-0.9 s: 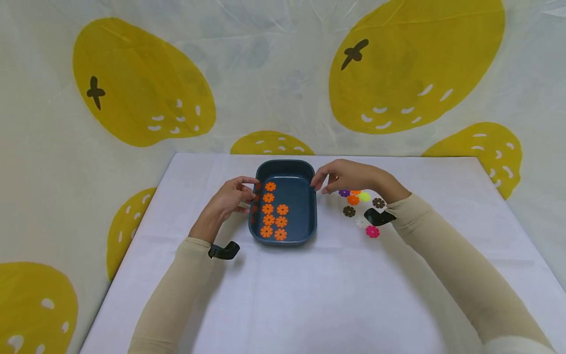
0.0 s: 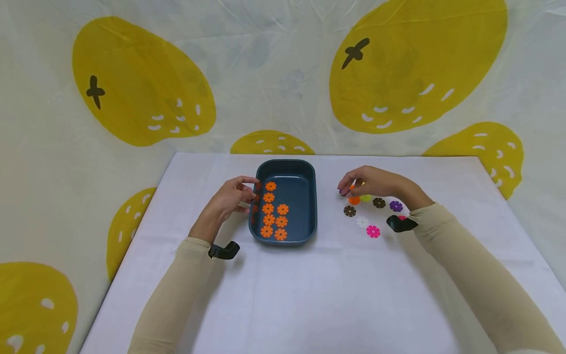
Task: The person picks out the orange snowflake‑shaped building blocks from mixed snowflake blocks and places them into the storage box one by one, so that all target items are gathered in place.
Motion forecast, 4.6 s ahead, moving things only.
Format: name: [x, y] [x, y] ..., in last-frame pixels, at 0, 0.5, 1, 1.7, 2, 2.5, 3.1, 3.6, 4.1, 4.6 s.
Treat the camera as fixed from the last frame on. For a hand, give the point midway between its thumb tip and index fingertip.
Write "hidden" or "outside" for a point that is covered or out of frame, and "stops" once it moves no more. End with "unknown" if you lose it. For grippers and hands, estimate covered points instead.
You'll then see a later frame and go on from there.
right hand: [351, 194] [361, 195] [367, 195] [363, 199] stops

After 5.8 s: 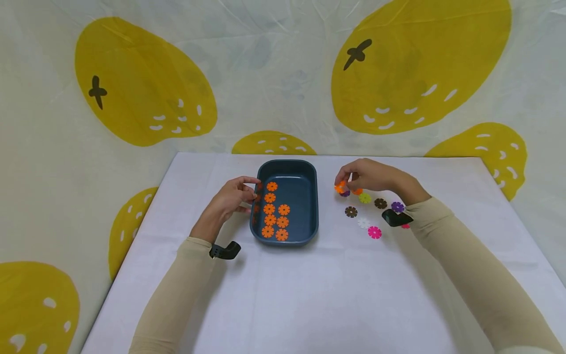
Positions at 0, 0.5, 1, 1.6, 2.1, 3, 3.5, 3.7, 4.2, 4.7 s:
orange snowflake block: [341, 187] [329, 183] [316, 182] [304, 187] [295, 189] [286, 196] [285, 198] stops
right hand: [348, 187] [336, 184] [323, 183] [309, 187] [301, 189] [291, 195] [290, 197] [290, 197] [290, 194] [298, 187]

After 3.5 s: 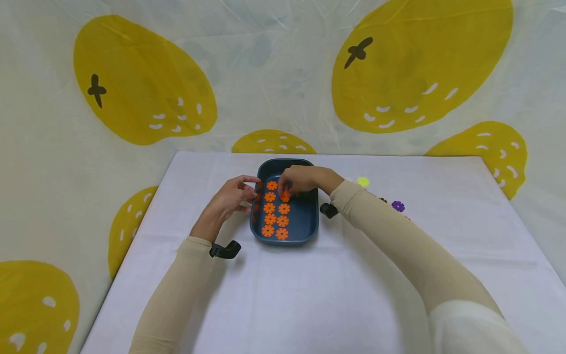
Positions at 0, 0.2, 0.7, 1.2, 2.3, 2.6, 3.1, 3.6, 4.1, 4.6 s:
right hand: [290, 196] [290, 196] [291, 193] [299, 186] [331, 184] [338, 185] [347, 186] [355, 187] [362, 188] [364, 189]

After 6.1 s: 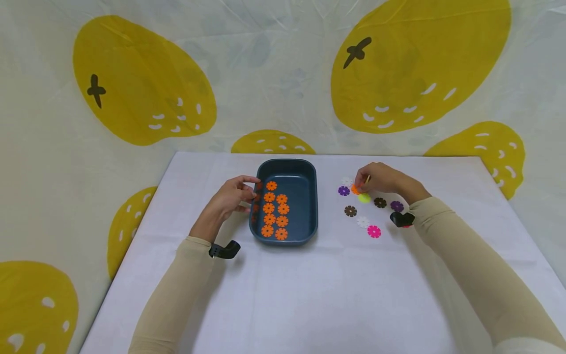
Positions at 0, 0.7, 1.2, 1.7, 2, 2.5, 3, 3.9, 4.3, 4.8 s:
orange snowflake block: [356, 189] [357, 190] [356, 190] [350, 186] [346, 182] [337, 178] [326, 176] [305, 177] [295, 178] [289, 180]
right hand: [364, 189] [364, 191] [363, 190] [359, 187] [354, 184] [347, 178] [334, 175] [311, 176] [302, 178] [295, 179]

